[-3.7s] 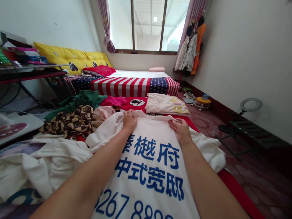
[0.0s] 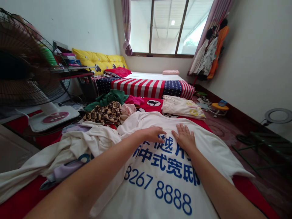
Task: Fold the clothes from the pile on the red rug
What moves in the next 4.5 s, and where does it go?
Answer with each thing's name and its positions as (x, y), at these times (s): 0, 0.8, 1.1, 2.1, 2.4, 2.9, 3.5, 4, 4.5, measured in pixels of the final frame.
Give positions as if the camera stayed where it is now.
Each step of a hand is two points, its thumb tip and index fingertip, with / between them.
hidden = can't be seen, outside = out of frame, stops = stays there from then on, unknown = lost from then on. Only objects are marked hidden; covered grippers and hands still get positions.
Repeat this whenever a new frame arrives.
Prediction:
white T-shirt with blue Chinese lettering: (162, 170) (161, 173) (160, 170) (158, 171) (158, 171) (163, 171) (163, 172) (162, 174) (159, 180)
left hand: (166, 144)/(168, 135) (121, 104)/(120, 104) (111, 108)/(110, 106) (146, 110)/(147, 110) (158, 114)/(157, 113) (165, 123)/(162, 116) unknown

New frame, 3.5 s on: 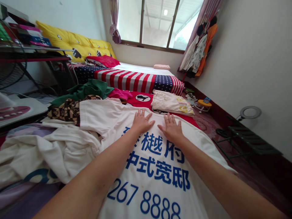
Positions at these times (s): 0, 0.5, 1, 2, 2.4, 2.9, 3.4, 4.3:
white T-shirt with blue Chinese lettering: (151, 173) (150, 175) (146, 184) (146, 182) (149, 180) (148, 181) (148, 182) (146, 195)
white garment with teal print: (52, 152) (52, 152) (52, 152) (52, 152) outside outside outside (17, 159)
right hand: (159, 124)/(165, 116) (181, 132)/(185, 125) (169, 137)/(176, 127) (180, 188)/(177, 164) (180, 188)/(177, 165) unknown

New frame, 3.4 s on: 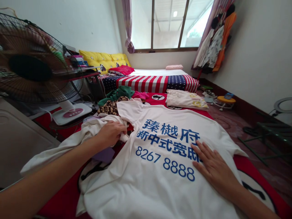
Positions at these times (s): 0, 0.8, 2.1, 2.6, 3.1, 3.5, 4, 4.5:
white garment with teal print: (94, 131) (102, 129) stops
left hand: (118, 135)/(124, 135) (137, 135)/(138, 129) (157, 129)/(154, 121) (150, 120)/(148, 116) (131, 109)/(127, 106) (147, 95)/(143, 95) (142, 138)/(138, 139) (120, 163)/(121, 167)
right hand: (193, 161)/(191, 146) (179, 204)/(172, 196) (181, 151)/(181, 138) (173, 143)/(173, 133) (174, 144)/(173, 133) (174, 143)/(174, 133) (175, 143)/(174, 135) (157, 122)/(159, 120)

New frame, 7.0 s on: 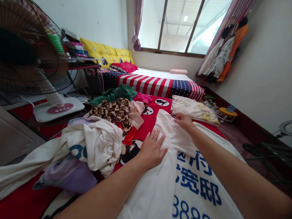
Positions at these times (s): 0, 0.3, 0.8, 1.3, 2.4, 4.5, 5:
white T-shirt with blue Chinese lettering: (180, 176) (182, 175) (181, 173) (182, 175) (182, 189) (179, 199) (168, 194)
right hand: (174, 120)/(174, 116) (173, 118)/(174, 120) (165, 112)/(166, 110) (161, 112)/(161, 112) (261, 182)/(266, 197) unknown

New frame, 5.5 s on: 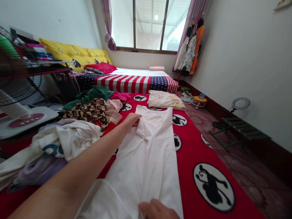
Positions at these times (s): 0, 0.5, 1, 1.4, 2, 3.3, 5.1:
white T-shirt with blue Chinese lettering: (146, 163) (153, 157) (155, 151) (155, 151) (153, 150) (150, 161) (153, 129)
left hand: (142, 117)/(143, 117) (146, 118)/(146, 115) (142, 117)/(142, 111) (142, 118)/(142, 112) (142, 116)/(141, 109) (153, 124)/(148, 117) (140, 110)/(146, 116)
right hand: (142, 213)/(142, 203) (171, 116)/(171, 114) (172, 111)/(173, 112) (172, 111)/(171, 109) (159, 113)/(161, 111) (167, 127)/(172, 120) (168, 117)/(163, 121)

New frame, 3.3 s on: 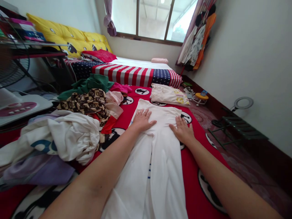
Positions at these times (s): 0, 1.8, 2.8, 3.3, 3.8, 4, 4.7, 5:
white T-shirt with blue Chinese lettering: (151, 158) (157, 127) (154, 135) (148, 136) (151, 135) (150, 134) (151, 132) (152, 132)
left hand: (156, 121)/(151, 112) (145, 104)/(151, 112) (139, 106)/(140, 108) (138, 101)/(143, 107) (149, 120)/(150, 111) (152, 115)/(154, 109) (153, 106)/(152, 100) (157, 108)/(156, 102)
right hand: (170, 123)/(176, 117) (175, 114)/(169, 118) (155, 115)/(157, 110) (146, 105)/(150, 108) (157, 101)/(160, 94) (158, 97)/(160, 88) (155, 95)/(158, 95) (154, 96)/(154, 93)

